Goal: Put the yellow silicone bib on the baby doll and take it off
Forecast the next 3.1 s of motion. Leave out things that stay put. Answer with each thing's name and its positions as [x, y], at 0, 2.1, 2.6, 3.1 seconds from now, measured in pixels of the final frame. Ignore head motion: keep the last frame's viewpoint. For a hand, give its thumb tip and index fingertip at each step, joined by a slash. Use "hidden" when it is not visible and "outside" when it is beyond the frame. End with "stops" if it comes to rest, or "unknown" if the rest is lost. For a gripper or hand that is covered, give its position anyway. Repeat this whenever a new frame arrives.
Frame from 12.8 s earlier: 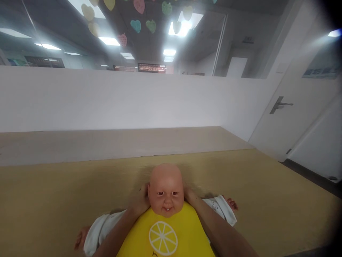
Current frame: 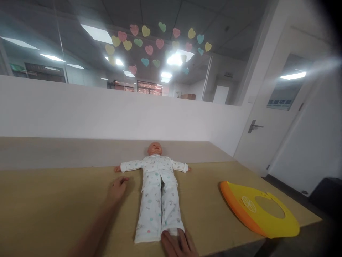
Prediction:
yellow silicone bib with orange pocket: [254, 208] [251, 204] [253, 206] [250, 202]
left hand: [125, 180]/[128, 180] [133, 186]/[134, 186] stops
right hand: [165, 251]/[162, 236] [270, 178]/[268, 187] [286, 214]/[298, 229] [264, 176]/[262, 177]

